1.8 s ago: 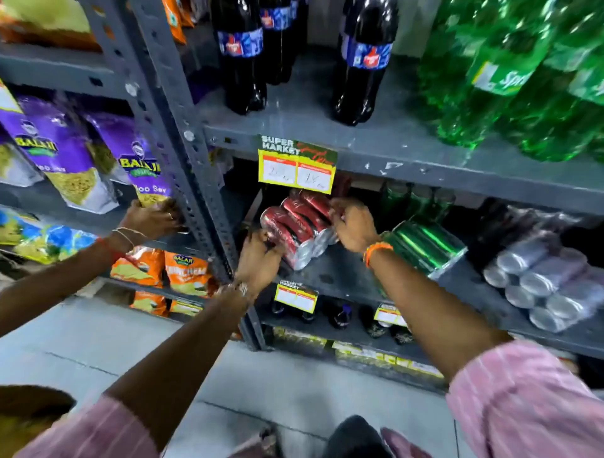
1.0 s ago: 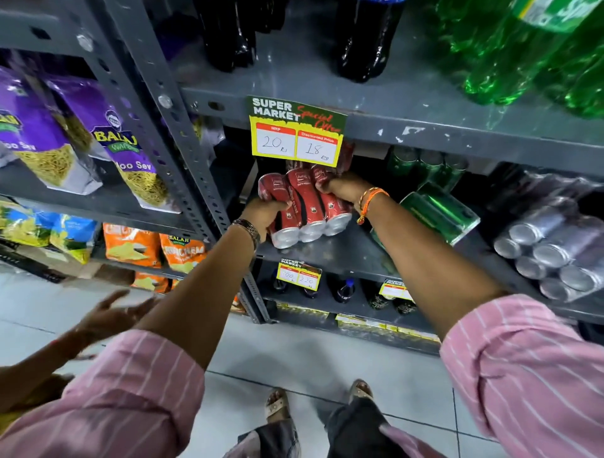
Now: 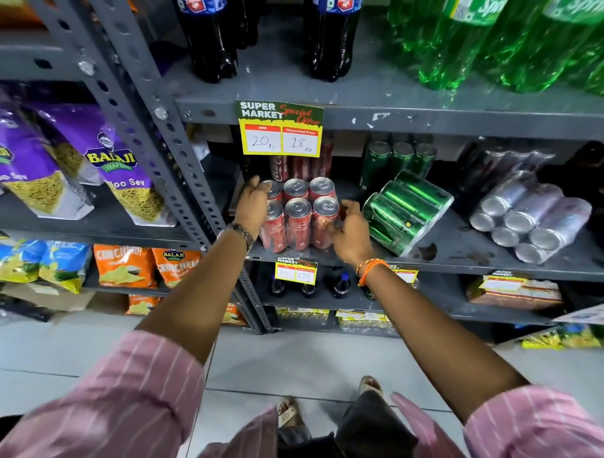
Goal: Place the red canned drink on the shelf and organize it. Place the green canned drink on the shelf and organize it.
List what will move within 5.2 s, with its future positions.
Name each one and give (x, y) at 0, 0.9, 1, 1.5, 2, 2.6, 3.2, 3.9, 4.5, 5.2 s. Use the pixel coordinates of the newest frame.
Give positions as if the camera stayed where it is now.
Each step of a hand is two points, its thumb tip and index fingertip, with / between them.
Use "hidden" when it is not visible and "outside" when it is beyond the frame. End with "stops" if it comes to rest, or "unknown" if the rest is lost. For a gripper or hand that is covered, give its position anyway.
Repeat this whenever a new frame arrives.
red cola can six-pack: (298, 214) (298, 206) (297, 209) (293, 210) (288, 207) (297, 200) (294, 204) stops
green soda can six-pack: (406, 213) (406, 213) (406, 213) (406, 213) (406, 213) (406, 213) (406, 213) (406, 213) (432, 207) (443, 194)
left hand: (270, 183)/(262, 178) (286, 176)/(285, 184) (299, 166)/(298, 170) (305, 168)/(309, 170) (267, 173)/(268, 170) (267, 192)/(276, 206) (265, 199)/(269, 195) (287, 223)/(257, 207) (398, 211)/(395, 214) (402, 209)/(383, 201)
right hand: (322, 223)/(339, 209) (332, 198)/(331, 190) (316, 210)/(316, 200) (304, 233)/(299, 212) (319, 213)/(333, 194) (317, 218)/(331, 189) (319, 216)/(327, 188) (340, 209)/(350, 188) (414, 183)/(424, 179) (430, 193)/(440, 186)

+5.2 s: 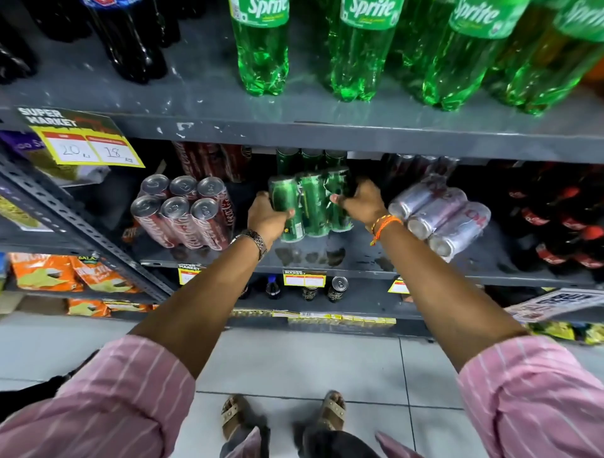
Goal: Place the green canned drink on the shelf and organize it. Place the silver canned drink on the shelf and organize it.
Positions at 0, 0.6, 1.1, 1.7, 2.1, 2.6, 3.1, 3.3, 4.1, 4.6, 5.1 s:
green soda can six-pack: (311, 204) (315, 219) (316, 219) (315, 218) (315, 218) (309, 215) stops
silver diet cola can six-pack: (440, 216) (440, 216) (440, 216) (440, 216) (440, 216) (440, 216) (440, 216) (440, 216) (432, 222) (427, 226) (435, 216)
left hand: (296, 215)/(280, 206) (295, 237)/(276, 215) (279, 199)/(287, 193) (298, 181)/(304, 178) (316, 168)/(322, 177) (270, 206)/(277, 201) (259, 213)/(267, 203) (258, 206)/(267, 192) (456, 187)/(424, 181) (432, 196)/(415, 211) (427, 225)/(409, 211)
right hand: (327, 198)/(344, 190) (334, 235)/(356, 220) (342, 222)/(339, 220) (323, 229)/(333, 221) (320, 248)/(330, 223) (359, 224)/(342, 193) (356, 212)/(343, 183) (390, 216)/(375, 184) (461, 216)/(463, 237) (459, 212)/(468, 221) (464, 226)/(472, 207)

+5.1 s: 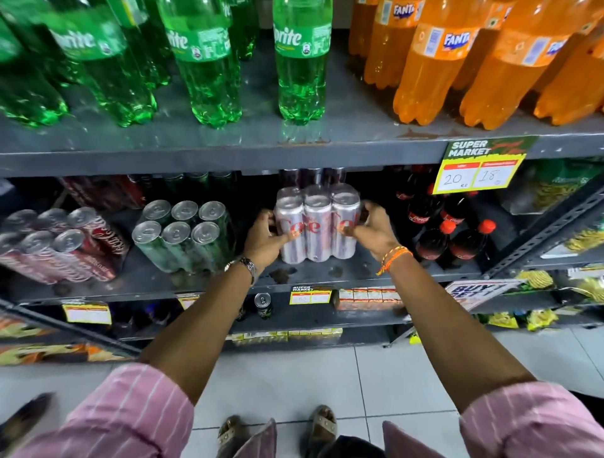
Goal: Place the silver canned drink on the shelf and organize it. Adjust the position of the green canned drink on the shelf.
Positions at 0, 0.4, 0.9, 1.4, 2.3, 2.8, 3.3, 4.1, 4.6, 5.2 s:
silver diet cola can six-pack: (318, 224) (321, 233) (320, 234) (321, 235) (324, 229) (320, 230) (322, 239) stops
left hand: (298, 234)/(284, 222) (297, 257)/(281, 233) (284, 217)/(291, 209) (287, 223)/(294, 217) (288, 220)/(289, 210) (300, 245)/(289, 231) (301, 253)/(292, 236) (277, 262)/(264, 242) (157, 270)/(136, 245) (156, 264)/(144, 253)
right hand: (338, 231)/(347, 212) (340, 250)/(354, 227) (348, 234)/(351, 238) (354, 210)/(351, 209) (365, 229)/(366, 222) (357, 233)/(352, 240) (361, 240)/(354, 248) (350, 238)/(363, 226) (196, 260)/(219, 237) (204, 260)/(217, 242)

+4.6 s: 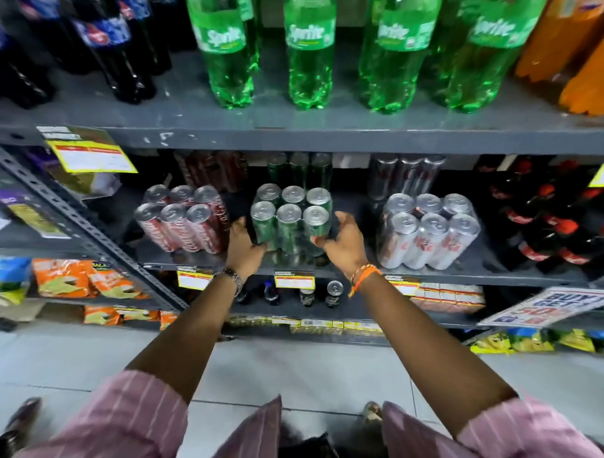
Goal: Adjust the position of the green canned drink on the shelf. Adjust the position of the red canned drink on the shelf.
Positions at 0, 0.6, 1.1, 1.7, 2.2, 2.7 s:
red cola can six-pack: (181, 219) (181, 219) (181, 219) (184, 218) (192, 221) (194, 223)
left hand: (269, 246)/(250, 222) (270, 240)/(256, 229) (270, 245)/(256, 232) (161, 245)/(146, 233) (161, 239)/(162, 234) (154, 247)/(148, 233)
right hand: (310, 239)/(327, 220) (310, 241)/(322, 225) (309, 247)/(327, 229) (196, 242)/(205, 215) (201, 243)/(213, 228) (201, 242)/(210, 229)

